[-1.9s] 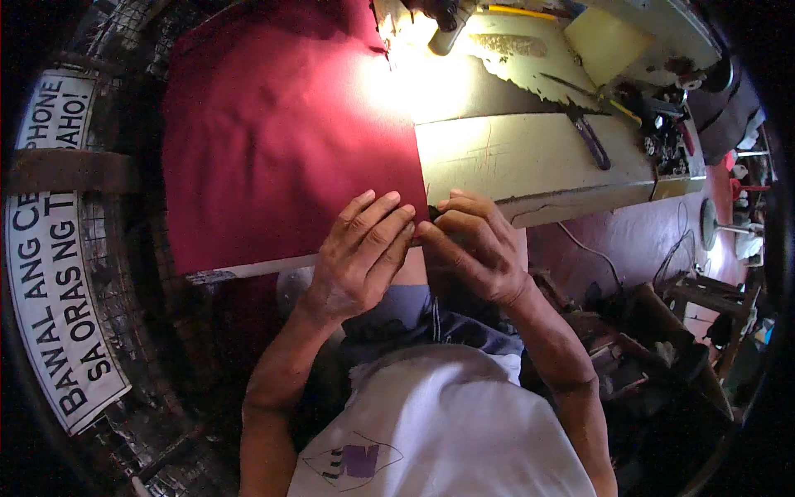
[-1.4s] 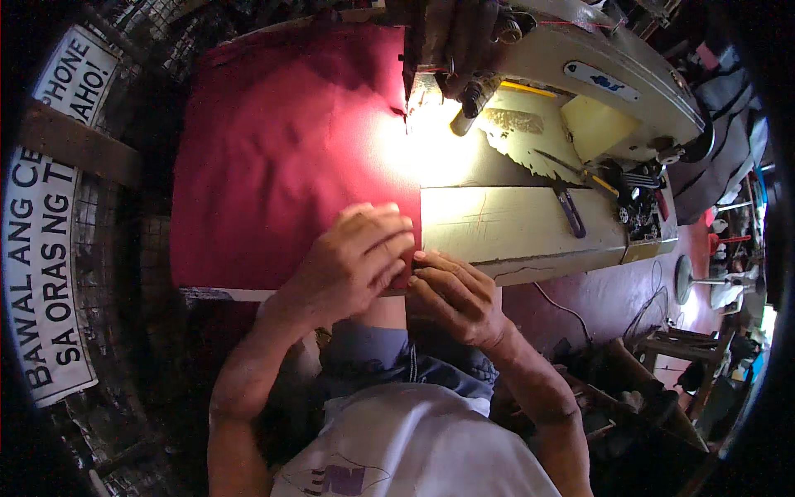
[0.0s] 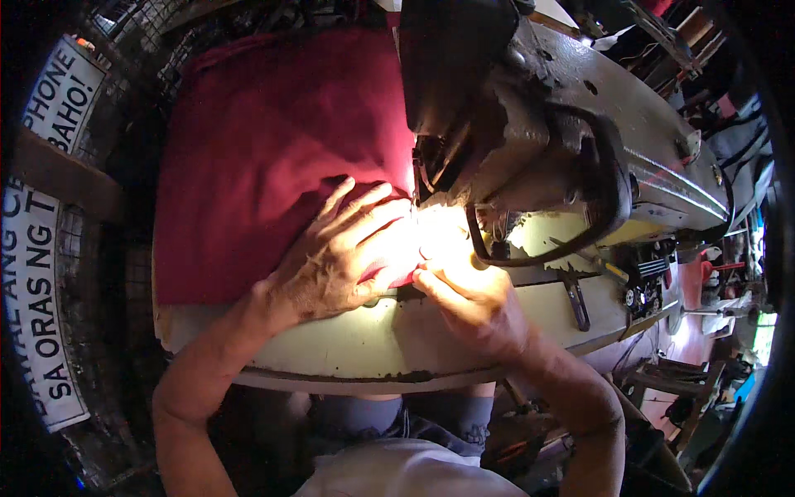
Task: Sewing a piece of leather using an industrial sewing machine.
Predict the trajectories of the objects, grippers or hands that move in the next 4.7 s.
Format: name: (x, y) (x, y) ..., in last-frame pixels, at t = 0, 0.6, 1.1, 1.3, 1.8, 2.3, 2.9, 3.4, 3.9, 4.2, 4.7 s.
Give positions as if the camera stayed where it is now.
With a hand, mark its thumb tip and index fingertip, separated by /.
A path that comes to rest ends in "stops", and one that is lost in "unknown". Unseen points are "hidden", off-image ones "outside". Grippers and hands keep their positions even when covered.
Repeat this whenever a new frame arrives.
maroon fabric panel: (286, 159) (290, 146) (283, 132) (288, 132) (290, 130) (287, 134) (288, 138) (283, 132) (270, 128) (275, 129) (238, 212)
left hand: (396, 269)/(409, 228) (390, 259)/(401, 245) (387, 240)/(406, 228) (392, 237)/(403, 226) (389, 229)/(401, 210) (386, 226)/(406, 205) (383, 227)/(408, 209) (389, 228)/(411, 207) (259, 212)/(247, 166) (216, 227)/(211, 192) (222, 354)/(222, 345)
right hand: (438, 305)/(421, 276) (455, 286)/(438, 262) (739, 159)/(738, 142) (715, 139)/(715, 145) (715, 153)/(710, 146) (730, 175)/(726, 169) (734, 197)/(734, 182) (716, 227)/(713, 217) (456, 331)/(478, 286) (541, 415)/(544, 403) (311, 381)/(281, 342)

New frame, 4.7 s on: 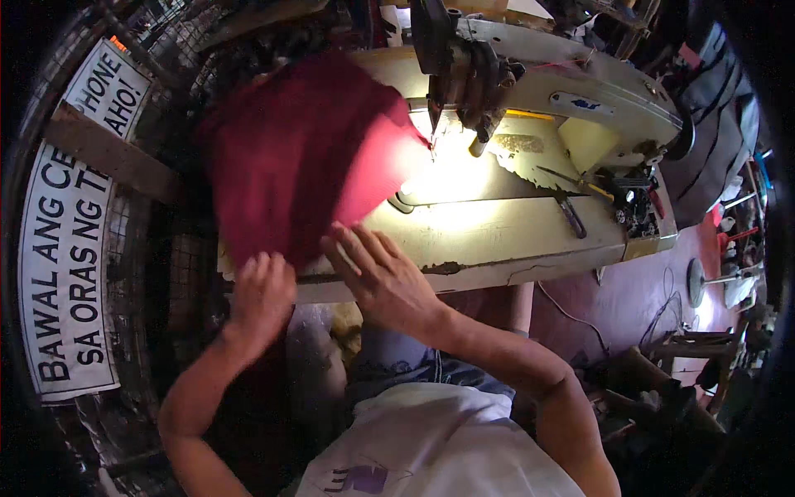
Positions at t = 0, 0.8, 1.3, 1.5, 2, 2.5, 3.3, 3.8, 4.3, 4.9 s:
maroon fabric panel: (308, 155) (333, 257) (338, 234) (341, 222) (342, 205) (337, 196) (361, 223) stops
left hand: (279, 283)/(280, 275) (426, 203)/(430, 176) (435, 204)/(432, 163) (428, 191)/(429, 156) (417, 167)/(423, 134) (414, 149)/(420, 116) (415, 312)/(428, 301) (418, 316)/(434, 304) (424, 329)/(443, 309) (427, 326)/(448, 308)
right hand: (361, 286)/(339, 244) (448, 307)/(439, 285) (453, 302)/(444, 273) (455, 278)/(444, 261) (458, 257)/(442, 227) (461, 242)/(444, 210) (437, 320)/(424, 315) (434, 325)/(424, 321) (433, 326)/(425, 322) (435, 332)/(429, 327)

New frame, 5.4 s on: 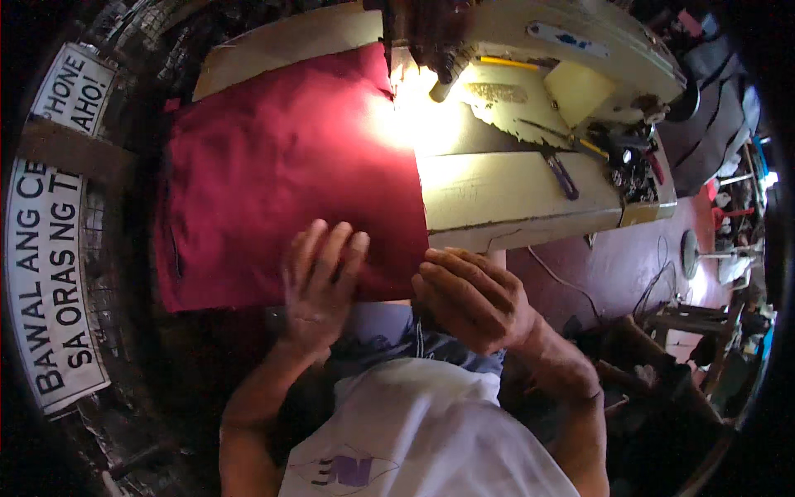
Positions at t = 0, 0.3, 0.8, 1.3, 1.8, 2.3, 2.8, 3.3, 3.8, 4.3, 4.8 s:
maroon fabric panel: (293, 184) (285, 180) (289, 163) (291, 154) (288, 128) (286, 113) (285, 91) (281, 83) (275, 87) (256, 92) (255, 94)
black sewing machine handwheel: (684, 98) (684, 98) (684, 98) (684, 98) (684, 98) (684, 98) (684, 98) (684, 98) (701, 108) (687, 94) (687, 94)
left hand: (349, 275)/(365, 243) (337, 271)/(349, 252) (339, 260)/(351, 236) (399, 224)/(400, 175) (395, 184)/(392, 138) (394, 189)/(394, 146) (393, 147)/(394, 118) (381, 114)/(387, 77) (388, 113)/(390, 98) (275, 182)/(254, 134) (171, 210)/(169, 181)
right hand: (441, 302)/(424, 280) (430, 302)/(414, 276) (432, 290)/(415, 265) (427, 283)/(416, 260) (427, 243)/(411, 210) (428, 230)/(409, 190) (421, 166)/(401, 141) (641, 143)/(644, 116) (693, 87)/(690, 68) (681, 143)/(686, 126) (301, 255)/(265, 217)

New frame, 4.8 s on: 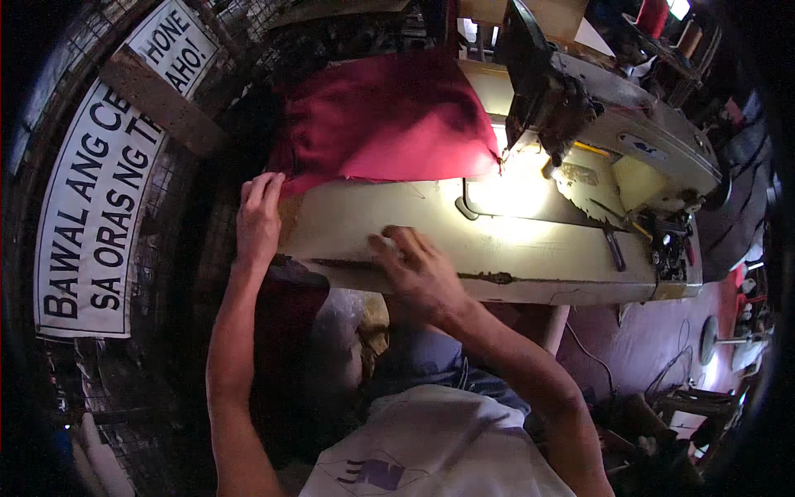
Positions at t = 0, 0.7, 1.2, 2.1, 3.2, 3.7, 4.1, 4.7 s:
maroon fabric panel: (379, 122) (404, 258) (419, 243) (438, 217) (430, 181) (431, 178) (430, 173) (434, 182)
left hand: (270, 199)/(278, 172) (481, 242)/(486, 221) (485, 227)/(496, 185) (482, 253)/(490, 214) (479, 210)/(488, 175) (484, 243)/(486, 201) (485, 225)/(490, 182) (481, 225)/(484, 178)
right hand: (397, 276)/(376, 234) (467, 351)/(452, 322) (465, 368)/(460, 319) (475, 351)/(471, 317) (488, 297)/(484, 242) (483, 324)/(479, 283) (486, 302)/(488, 242) (494, 295)/(513, 265)

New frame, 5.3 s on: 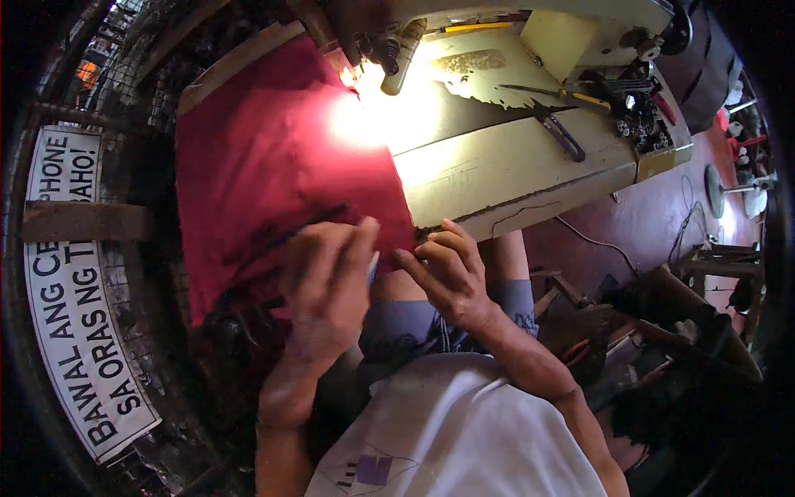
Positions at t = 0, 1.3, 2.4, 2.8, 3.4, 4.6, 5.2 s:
maroon fabric panel: (288, 174) (296, 182) (295, 185) (299, 185) (300, 186) (272, 173) (270, 162)
left hand: (355, 254)/(370, 226) (381, 248)/(395, 225) (392, 251)/(395, 229) (391, 260)/(405, 241) (395, 273)/(407, 246) (382, 240)/(375, 193) (385, 209)/(376, 158)
right hand: (420, 278)/(407, 255) (384, 363)/(358, 346) (472, 247)/(488, 239) (420, 263)/(406, 258) (419, 272)/(404, 262) (430, 277)/(409, 255) (431, 264)/(405, 238)

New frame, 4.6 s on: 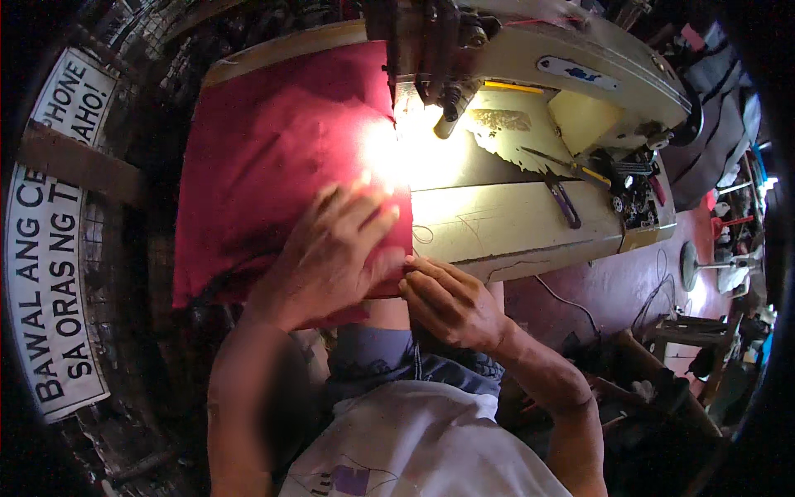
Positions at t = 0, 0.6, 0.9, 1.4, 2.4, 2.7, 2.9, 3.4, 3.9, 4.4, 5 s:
maroon fabric panel: (296, 176) (294, 164) (299, 146) (297, 126) (297, 111) (299, 104) (300, 103) (298, 110) stops
left hand: (389, 266)/(392, 221) (396, 237)/(399, 189) (397, 204)/(399, 161) (393, 183)/(395, 151) (392, 188)/(398, 158) (388, 189)/(399, 166) (390, 192)/(396, 173) (385, 201)/(392, 180) (386, 205)/(395, 184) (385, 202)/(399, 178) (389, 202)/(401, 179)
right hand: (424, 309)/(410, 286) (429, 297)/(412, 269) (431, 273)/(412, 238) (427, 239)/(410, 206) (427, 208)/(410, 181) (408, 276)/(391, 250) (468, 175)/(470, 158) (434, 195)/(430, 181) (429, 194)/(424, 174) (423, 197)/(423, 189) (436, 208)/(418, 190)

